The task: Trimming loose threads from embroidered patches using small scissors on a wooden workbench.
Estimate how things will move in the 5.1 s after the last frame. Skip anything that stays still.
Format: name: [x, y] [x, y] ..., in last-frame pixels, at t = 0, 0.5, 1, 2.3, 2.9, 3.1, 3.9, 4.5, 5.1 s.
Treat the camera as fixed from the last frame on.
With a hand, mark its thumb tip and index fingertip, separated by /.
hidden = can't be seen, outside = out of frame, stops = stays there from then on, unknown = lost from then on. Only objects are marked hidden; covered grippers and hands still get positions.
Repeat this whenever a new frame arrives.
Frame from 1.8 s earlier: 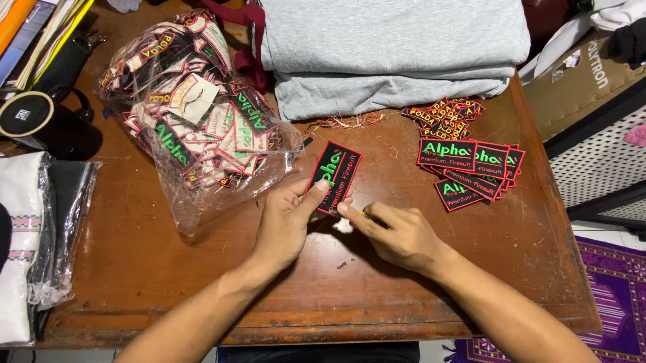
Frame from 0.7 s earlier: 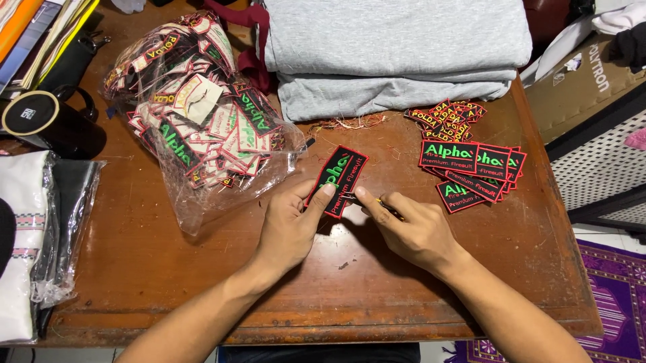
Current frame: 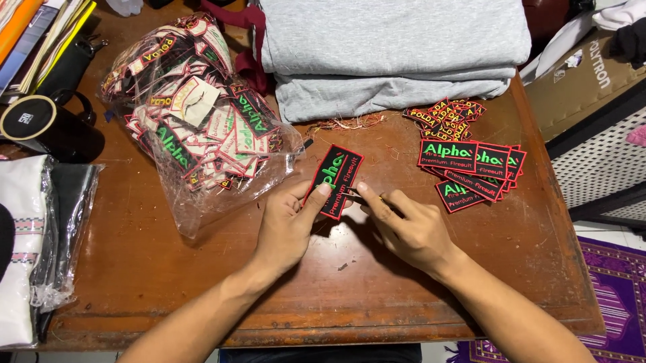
left hand: [329, 182]/[345, 194] [322, 187]/[335, 194] [328, 189]/[342, 193] [329, 185]/[342, 187] [325, 190]/[339, 192] [325, 181]/[344, 190] [327, 184]/[346, 194] [326, 188]/[343, 199] [321, 178]/[336, 184]
right hand: [374, 208]/[360, 191] [375, 210]/[360, 194] [379, 211]/[356, 197] [370, 208]/[356, 196] [372, 212]/[355, 204] [367, 211]/[356, 195] [362, 214]/[351, 195] [363, 214]/[350, 196] [376, 217]/[357, 206]

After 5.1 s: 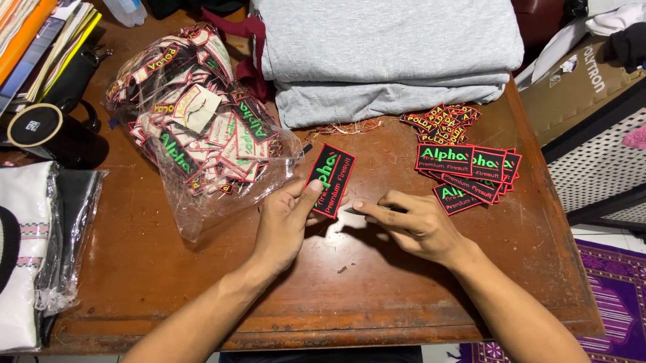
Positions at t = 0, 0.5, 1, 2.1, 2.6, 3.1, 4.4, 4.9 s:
left hand: [320, 182]/[335, 187] [333, 188]/[338, 183] [336, 196]/[342, 190] [330, 190]/[338, 189] [329, 191]/[337, 190] [330, 188]/[339, 190] [330, 192]/[338, 189] [332, 193]/[339, 188]
right hand: [374, 219]/[355, 209] [373, 213]/[357, 198] [374, 212]/[357, 196] [368, 207]/[356, 196] [375, 215]/[352, 201] [364, 213]/[353, 193] [370, 212]/[356, 195] [369, 212]/[355, 199]

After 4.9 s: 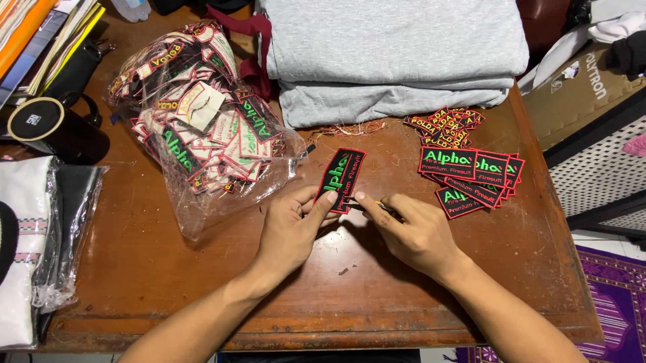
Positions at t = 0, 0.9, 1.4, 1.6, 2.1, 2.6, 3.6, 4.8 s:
small yellow thread snips: [374, 205] [372, 207] [368, 206] [367, 206] [372, 210] [370, 227] [369, 215] [374, 214]
left hand: [336, 195]/[343, 190] [329, 189]/[341, 187] [331, 185]/[345, 182] [328, 186]/[340, 182] stops
right hand: [373, 214]/[360, 201] [369, 215]/[360, 196] [364, 214]/[361, 191] [361, 214]/[359, 195] [372, 217]/[356, 203] [372, 229]/[361, 222] [367, 221]/[353, 202] [367, 220]/[354, 206]

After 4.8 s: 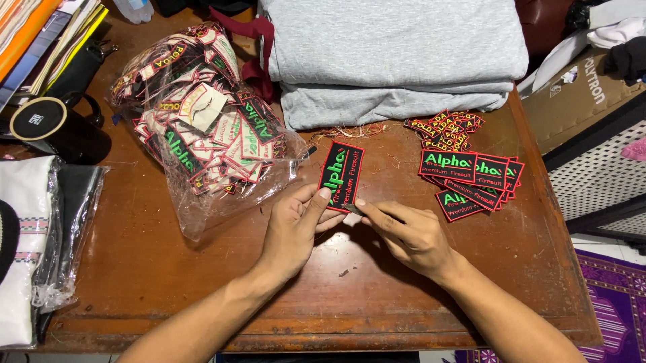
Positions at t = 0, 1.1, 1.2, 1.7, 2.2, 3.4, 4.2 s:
black and red Alpha patch: [340, 176] [344, 180] [343, 181] [337, 176] [343, 180] [362, 196] [364, 216]
small yellow thread snips: [376, 215] [374, 215] [374, 215] [384, 202] [374, 215] [403, 203] [414, 197]
left hand: [329, 190]/[342, 187] [329, 192]/[340, 183] [330, 192]/[341, 184] [322, 188]/[334, 180] [328, 192]/[339, 185] [347, 209]/[357, 205] [352, 221]/[358, 219]
right hand: [368, 221]/[356, 207] [367, 222]/[355, 209] [367, 223]/[355, 210] [375, 205]/[368, 193] [363, 220]/[353, 206] [364, 224]/[369, 205] [379, 199]/[379, 200]

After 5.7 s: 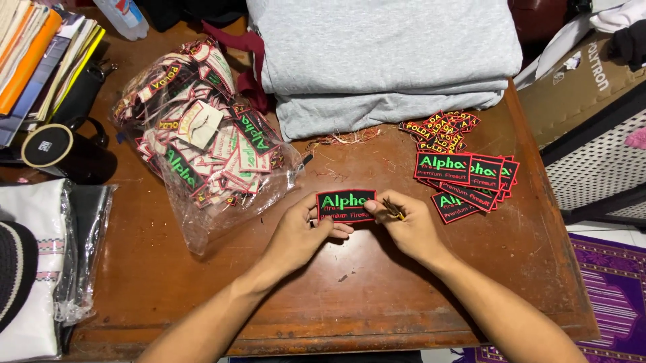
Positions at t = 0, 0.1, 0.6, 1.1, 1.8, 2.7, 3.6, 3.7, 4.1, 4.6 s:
black and red Alpha patch: [346, 206] [347, 205] [348, 194] [352, 192] [341, 167] [365, 163] [360, 157] [360, 157] [361, 160] [364, 166]
small yellow thread snips: [392, 209] [392, 207] [391, 200] [394, 202] [386, 205] [377, 192] [379, 172] [378, 167] [384, 167] [384, 173]
left hand: [334, 219]/[343, 200] [329, 218]/[344, 198] [335, 206]/[349, 190] [340, 206]/[351, 186] [324, 176]/[330, 172] [350, 170]/[352, 166] [341, 166]/[348, 161] [340, 165]/[347, 160] [341, 167]/[349, 165] [344, 171]/[353, 169]
right hand: [369, 203]/[371, 213] [370, 201]/[372, 211] [368, 191]/[370, 200] [371, 191]/[373, 197] [376, 181]/[375, 175] [373, 176]/[370, 175] [372, 176]/[374, 156] [374, 172]/[377, 151] [375, 176]/[370, 160] [373, 182]/[368, 169]

